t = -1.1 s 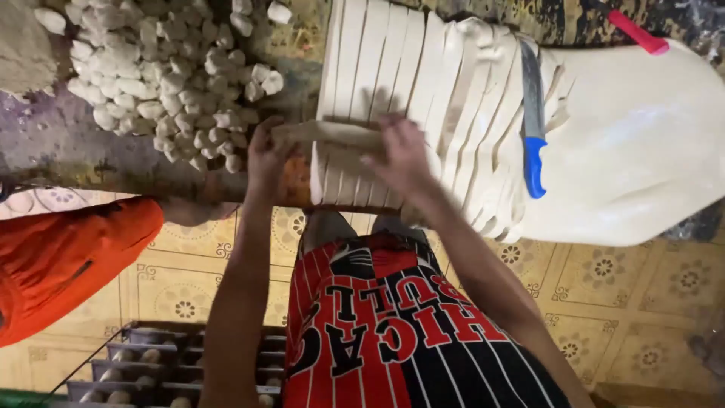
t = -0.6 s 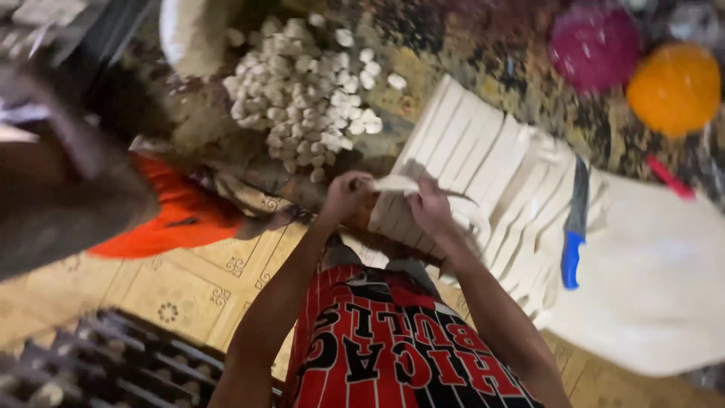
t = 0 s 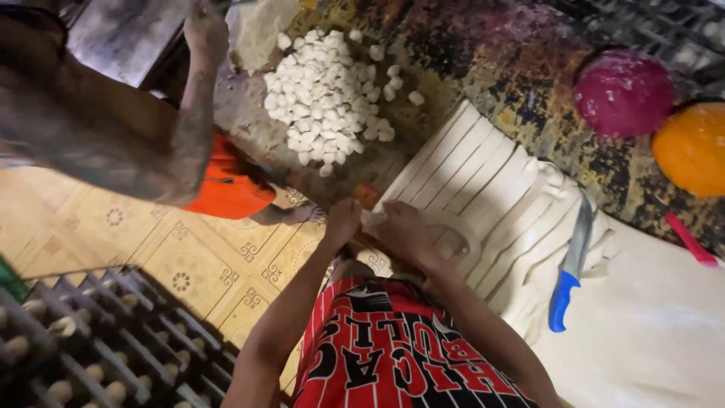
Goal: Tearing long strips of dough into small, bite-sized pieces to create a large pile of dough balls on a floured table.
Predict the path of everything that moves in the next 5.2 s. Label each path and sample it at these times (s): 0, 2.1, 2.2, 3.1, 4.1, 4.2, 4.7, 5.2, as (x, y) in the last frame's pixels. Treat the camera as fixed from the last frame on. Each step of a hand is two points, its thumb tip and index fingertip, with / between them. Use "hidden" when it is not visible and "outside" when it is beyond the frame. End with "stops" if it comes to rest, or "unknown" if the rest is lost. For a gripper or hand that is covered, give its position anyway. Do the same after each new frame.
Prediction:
long white dough strip: (444, 227) (442, 231) (442, 226) (445, 227) (428, 216) (419, 200) (441, 234) (421, 212)
left hand: (359, 201)/(358, 212) (373, 160)/(361, 142) (384, 182)/(381, 170) (382, 193)/(384, 177) (368, 175)/(367, 176) (361, 156)/(363, 154) (387, 190)/(380, 203) (375, 160)/(368, 139)
right hand: (373, 229)/(385, 205) (382, 191)/(385, 193) (372, 187)/(372, 181) (392, 186)/(383, 187) (391, 191)/(400, 189) (395, 174)/(404, 166) (380, 213)/(384, 206) (388, 188)/(389, 181)

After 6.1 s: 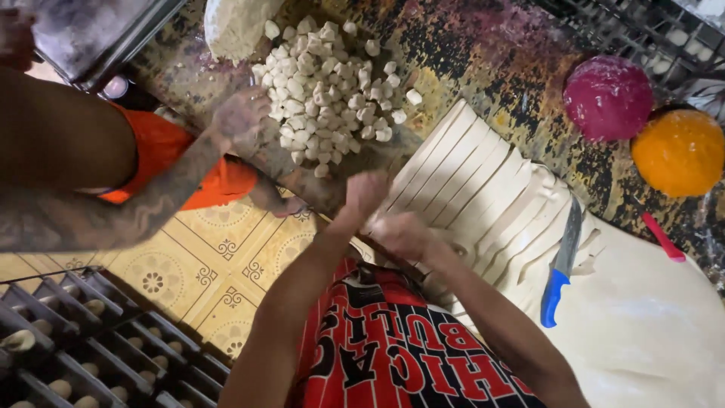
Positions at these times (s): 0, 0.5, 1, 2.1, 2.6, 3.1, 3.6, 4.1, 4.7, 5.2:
long white dough strip: (442, 238) (452, 236) (450, 241) (446, 229) (450, 242) (452, 243) (443, 237) (455, 243) stops
left hand: (388, 177)/(380, 182) (392, 200)/(385, 208) (389, 178)/(381, 193) (403, 184)/(402, 180) (382, 165)/(367, 137) (393, 200)/(383, 210) (383, 154)/(371, 139) (395, 196)/(385, 214) (403, 196)/(402, 189) (385, 162)/(375, 158)
right hand: (377, 234)/(384, 229) (396, 223)/(396, 192) (389, 225)/(395, 224) (395, 204)/(400, 198) (368, 232)/(375, 230) (403, 222)/(395, 209) (385, 205)/(397, 194) (385, 226)/(389, 220) (402, 218)/(404, 195) (366, 234)/(374, 231)

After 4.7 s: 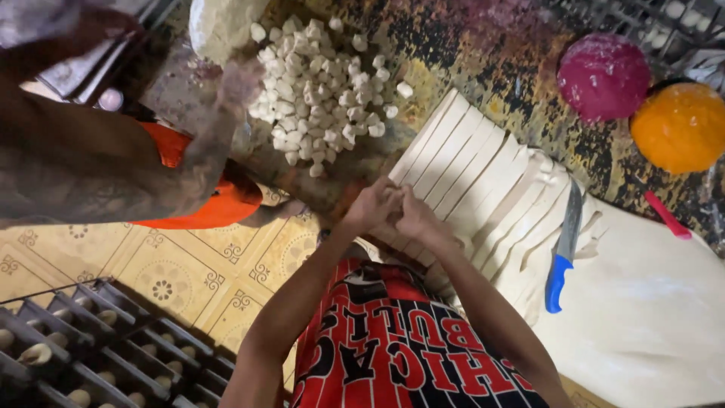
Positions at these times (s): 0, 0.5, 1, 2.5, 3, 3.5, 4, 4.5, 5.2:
long white dough strip: (453, 240) (447, 240) (451, 238) (456, 242) (442, 250) (453, 244) (441, 254) (436, 265) (435, 262)
left hand: (395, 195)/(394, 188) (376, 162)/(366, 159) (391, 202)/(384, 214) (397, 222)/(395, 203) (379, 177)/(368, 179) (400, 208)/(395, 208) (396, 195)/(390, 183) (385, 185)/(378, 193) (400, 205)/(390, 215)
right hand: (395, 217)/(396, 194) (359, 236)/(367, 232) (396, 230)/(390, 208) (394, 203)/(388, 205) (370, 232)/(366, 234) (393, 229)/(398, 218) (400, 198)/(398, 191) (381, 237)/(383, 239) (397, 237)/(399, 236)

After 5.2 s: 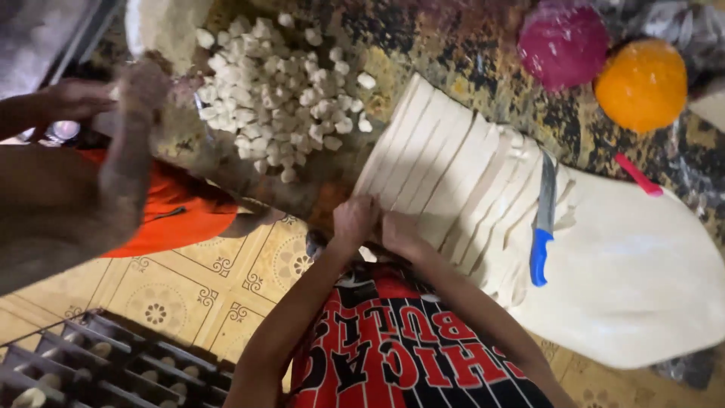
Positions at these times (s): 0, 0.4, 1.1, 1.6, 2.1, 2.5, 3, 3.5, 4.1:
long white dough strip: (417, 249) (416, 246) (408, 254) (410, 252) (401, 244) (405, 232) (394, 233) (401, 227) (383, 225)
left hand: (375, 197)/(367, 208) (364, 176)/(344, 151) (383, 208)/(377, 218) (368, 188)/(359, 168) (378, 196)/(368, 213) (352, 148)/(341, 141) (380, 200)/(372, 209) (353, 155)/(340, 143) (373, 197)/(366, 210)
right hand: (375, 230)/(378, 229) (375, 198)/(375, 180) (385, 239)/(386, 235) (380, 177)/(377, 182) (370, 230)/(371, 220) (375, 194)/(381, 178) (369, 228)/(376, 224) (368, 225)/(372, 212) (370, 234)/(379, 234)

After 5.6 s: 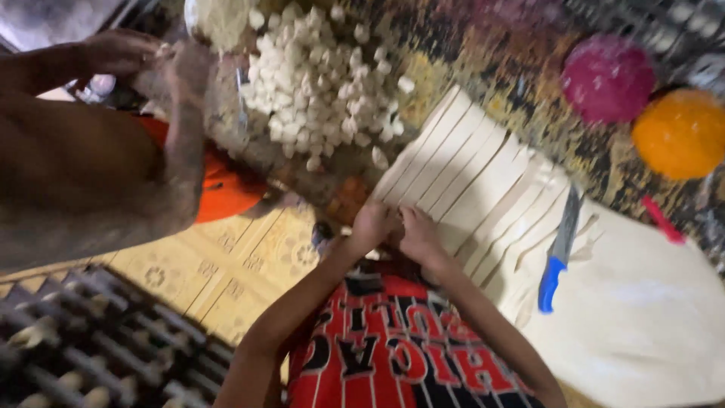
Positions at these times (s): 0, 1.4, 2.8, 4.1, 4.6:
long white dough strip: hidden hidden hidden (542, 226) (516, 205)
left hand: (396, 211)/(387, 222) (385, 209)/(386, 189) (395, 171)/(384, 166) (552, 191)/(569, 186) (428, 186)/(423, 171)
right hand: (401, 235)/(394, 211) (385, 221)/(387, 200) (413, 234)/(421, 226) (580, 190)/(581, 165) (563, 175)/(567, 171)

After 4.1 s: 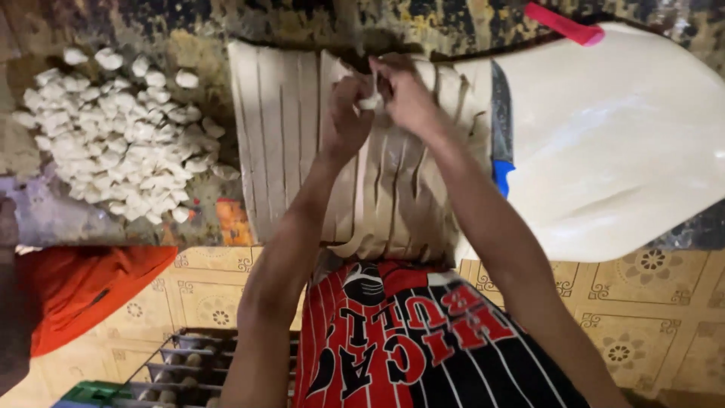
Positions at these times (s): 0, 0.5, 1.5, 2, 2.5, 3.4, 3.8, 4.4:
long white dough strip: (368, 164) (312, 171) (271, 239) (289, 230) (295, 224) (287, 201) (288, 203) (285, 207)
left hand: (357, 116)/(361, 104) (203, 221)/(182, 213) (231, 235)/(218, 226) (218, 250)/(216, 247) (216, 272)/(227, 283) (252, 265)/(253, 254) (218, 255)/(234, 264) (224, 265)/(239, 264)
right hand: (388, 92)/(370, 61) (373, 79)/(374, 71) (291, 295)/(290, 283) (282, 248)/(280, 219) (234, 309)/(229, 283) (241, 295)/(231, 268) (244, 289)/(251, 272) (251, 283)/(229, 261)

